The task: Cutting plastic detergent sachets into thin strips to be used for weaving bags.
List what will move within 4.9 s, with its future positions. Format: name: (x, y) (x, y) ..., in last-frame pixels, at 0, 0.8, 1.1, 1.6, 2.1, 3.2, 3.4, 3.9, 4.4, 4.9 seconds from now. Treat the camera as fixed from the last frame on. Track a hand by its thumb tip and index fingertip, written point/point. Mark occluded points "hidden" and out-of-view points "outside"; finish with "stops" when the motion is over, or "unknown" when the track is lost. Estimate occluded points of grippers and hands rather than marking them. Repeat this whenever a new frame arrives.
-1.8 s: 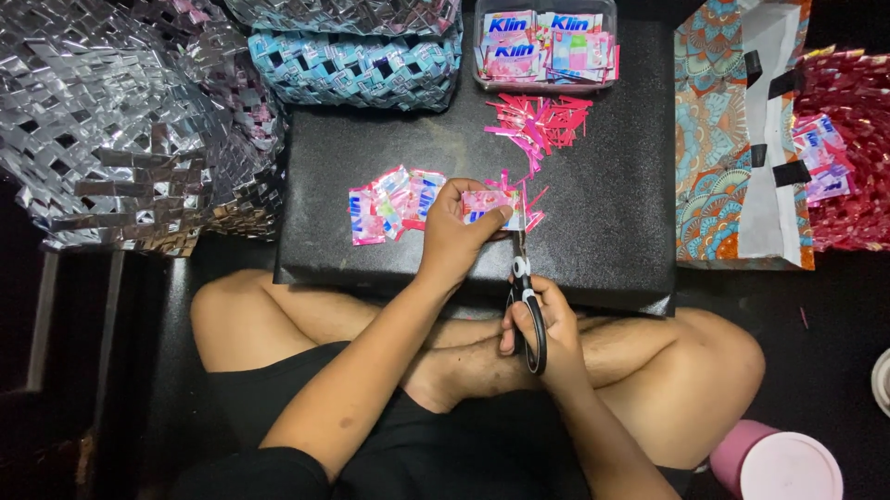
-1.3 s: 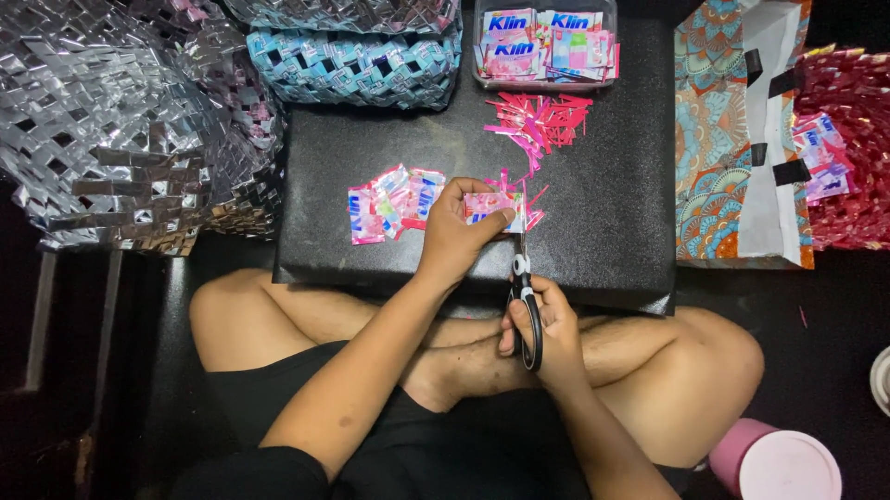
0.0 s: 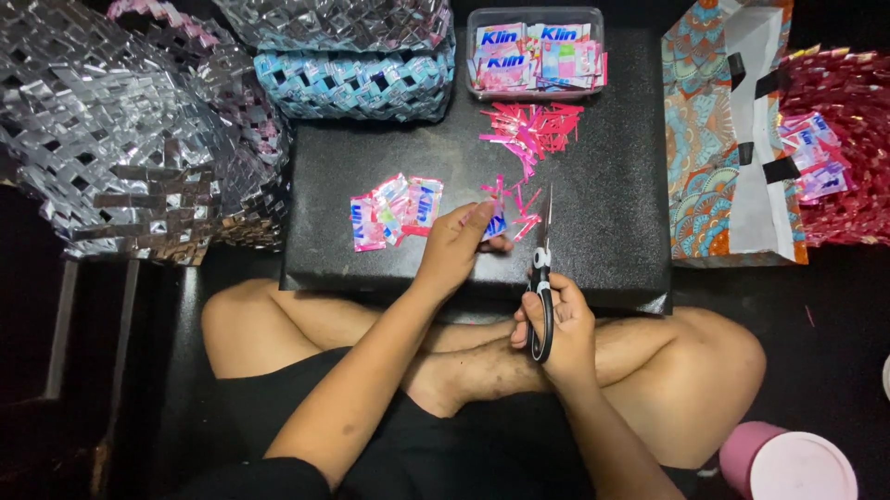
black and white scissors: (541, 269) (567, 273) (569, 275) (573, 272) (533, 269) (524, 274) (523, 275) (524, 274) (525, 278) (521, 282)
pink Klin sachet piece: (491, 221) (508, 60) (509, 72) (490, 72) stops
pink Klin sachet piece: (424, 204) (424, 204) (424, 204) (424, 204) (424, 204) (389, 209) (391, 207) (395, 201) (429, 208) (458, 222)
left hand: (494, 199)/(502, 232) (498, 69)/(492, 54) (501, 84)/(486, 41) (430, 182)/(434, 161) (404, 213)/(397, 189) (389, 217)/(390, 193) (395, 219)/(401, 221) (399, 211)/(399, 201) (434, 204)/(428, 206) (463, 222)/(450, 221)
right hand: (528, 295)/(533, 276) (554, 298)/(559, 280) (559, 307)/(561, 283) (558, 300)/(563, 281) (520, 298)/(532, 281) (512, 301)/(525, 282) (510, 301)/(524, 282) (511, 301)/(524, 283) (512, 305)/(520, 280) (512, 309)/(517, 284)

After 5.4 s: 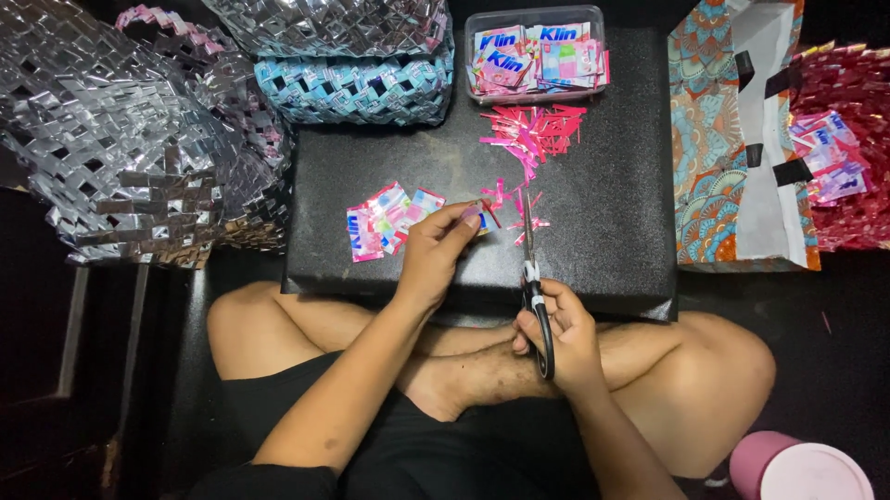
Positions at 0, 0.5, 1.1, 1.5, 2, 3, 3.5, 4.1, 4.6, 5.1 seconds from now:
left hand: (475, 220)/(479, 208) (494, 226)/(479, 201) (505, 229)/(487, 205) (507, 233)/(488, 209) (510, 235)/(489, 210) (501, 227)/(486, 208) (493, 226)/(484, 223) (493, 218)/(480, 202) (496, 228)/(483, 207) (497, 229)/(484, 208)
right hand: (523, 313)/(529, 284) (515, 318)/(514, 289) (514, 314)/(507, 290) (514, 313)/(507, 290) (513, 314)/(507, 292) (525, 306)/(523, 287) (525, 306)/(524, 285) (514, 318)/(508, 293) stops

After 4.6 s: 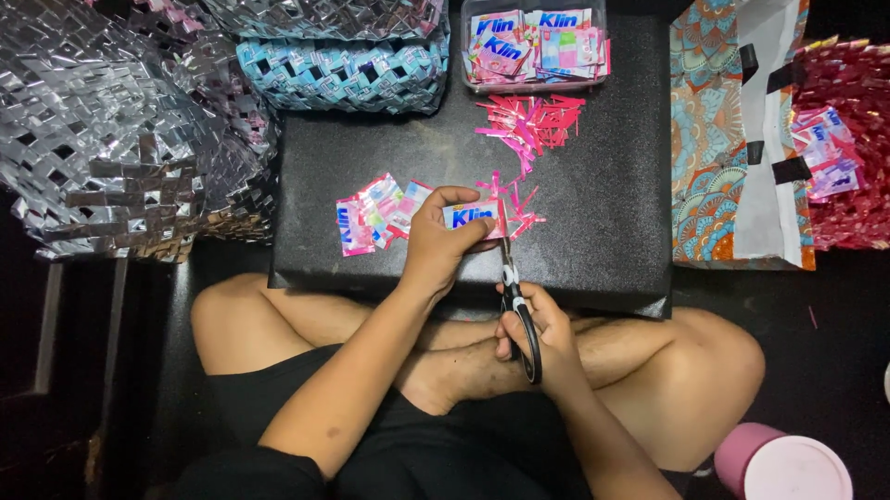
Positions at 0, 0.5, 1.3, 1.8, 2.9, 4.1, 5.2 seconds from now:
black and white scissors: (510, 285) (510, 285) (509, 285) (508, 283) (512, 281) (518, 277) (536, 273)
pink Klin sachet piece: (473, 218) (473, 218) (474, 218) (473, 217) (477, 223) (476, 221) (486, 148)
left hand: (489, 222)/(475, 200) (490, 223)/(476, 201) (489, 222)/(476, 201) (488, 221)/(475, 200) (489, 228)/(477, 206) (492, 219)/(480, 206) (480, 150)/(483, 144)
right hand: (507, 313)/(500, 290) (507, 314)/(500, 290) (506, 312)/(499, 289) (504, 311)/(499, 289) (505, 311)/(500, 289) (510, 306)/(510, 284) (524, 299)/(523, 280)

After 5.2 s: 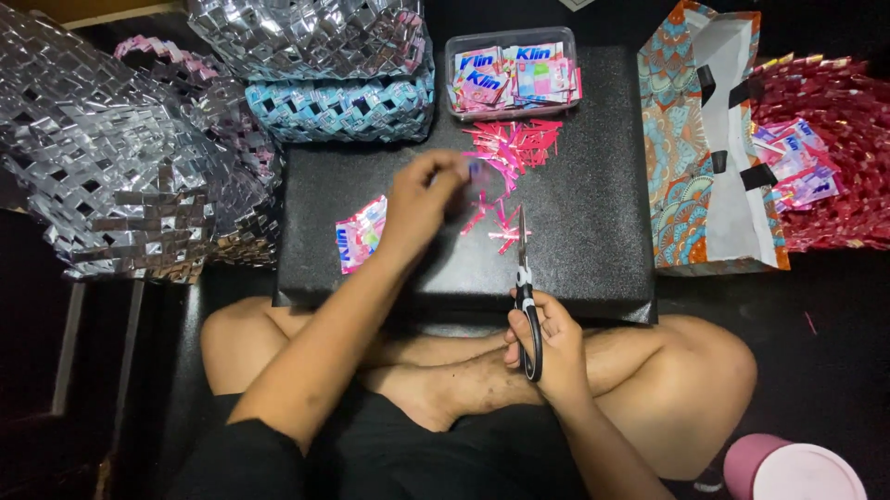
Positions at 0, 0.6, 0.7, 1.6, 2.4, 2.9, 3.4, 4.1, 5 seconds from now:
pink Klin sachet piece: (470, 174) (494, 85) (494, 89) (472, 104) stops
pink sachet piece with green and blue patches: (406, 232) (406, 232) (406, 232) (406, 232) (407, 230) (408, 232) (378, 211) (414, 250) (443, 232)
left hand: (464, 175)/(467, 170) (485, 89)/(490, 65) (489, 89)/(491, 66) (386, 227)/(382, 209) (404, 252)/(386, 219) (397, 256)/(394, 216) (379, 237)/(381, 233) (435, 254)/(428, 245) (462, 248)/(457, 244)

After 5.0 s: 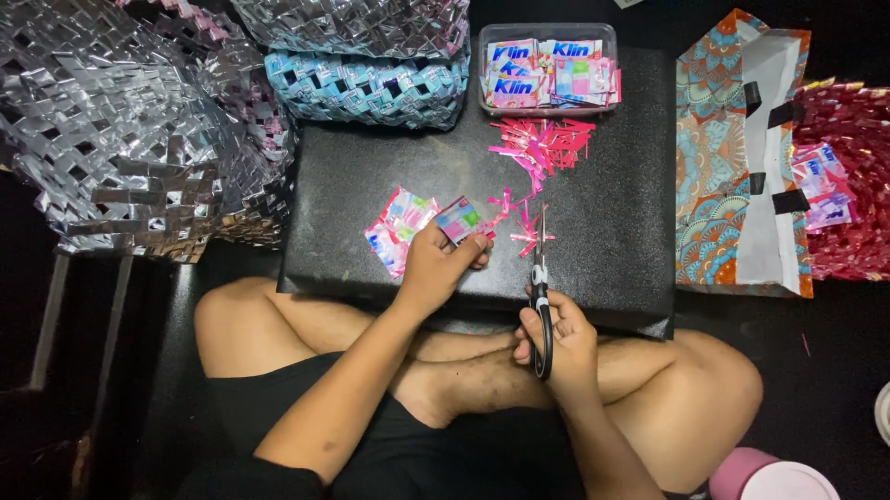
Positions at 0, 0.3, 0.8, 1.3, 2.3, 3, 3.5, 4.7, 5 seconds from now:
pink sachet piece with green and blue patches: (463, 222) (465, 222) (464, 222) (466, 223) (468, 225) (472, 226) (475, 230) stops

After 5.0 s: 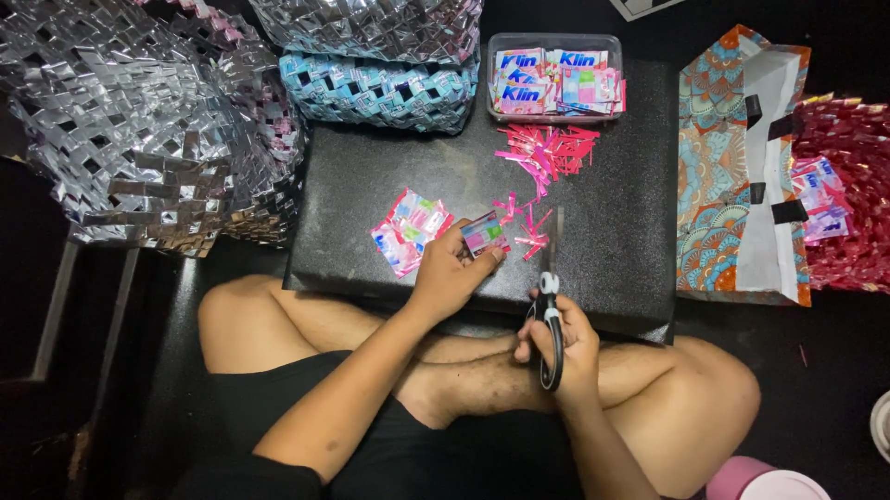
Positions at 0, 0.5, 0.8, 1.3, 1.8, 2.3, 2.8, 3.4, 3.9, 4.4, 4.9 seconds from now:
black and white scissors: (548, 293) (553, 296) (546, 294) (540, 293) (534, 298) (527, 303) stops
left hand: (499, 255)/(492, 249) (498, 255)/(494, 243) (502, 234)/(490, 235) (507, 230)/(496, 232) (515, 243)/(500, 234) (517, 248)/(498, 238) (509, 242)/(494, 235) (509, 247)/(493, 240) stops
right hand: (533, 320)/(536, 294) (529, 327)/(541, 296) (528, 322)/(535, 295) (523, 323)/(530, 296) (518, 329)/(523, 299) (515, 333)/(515, 303) stops

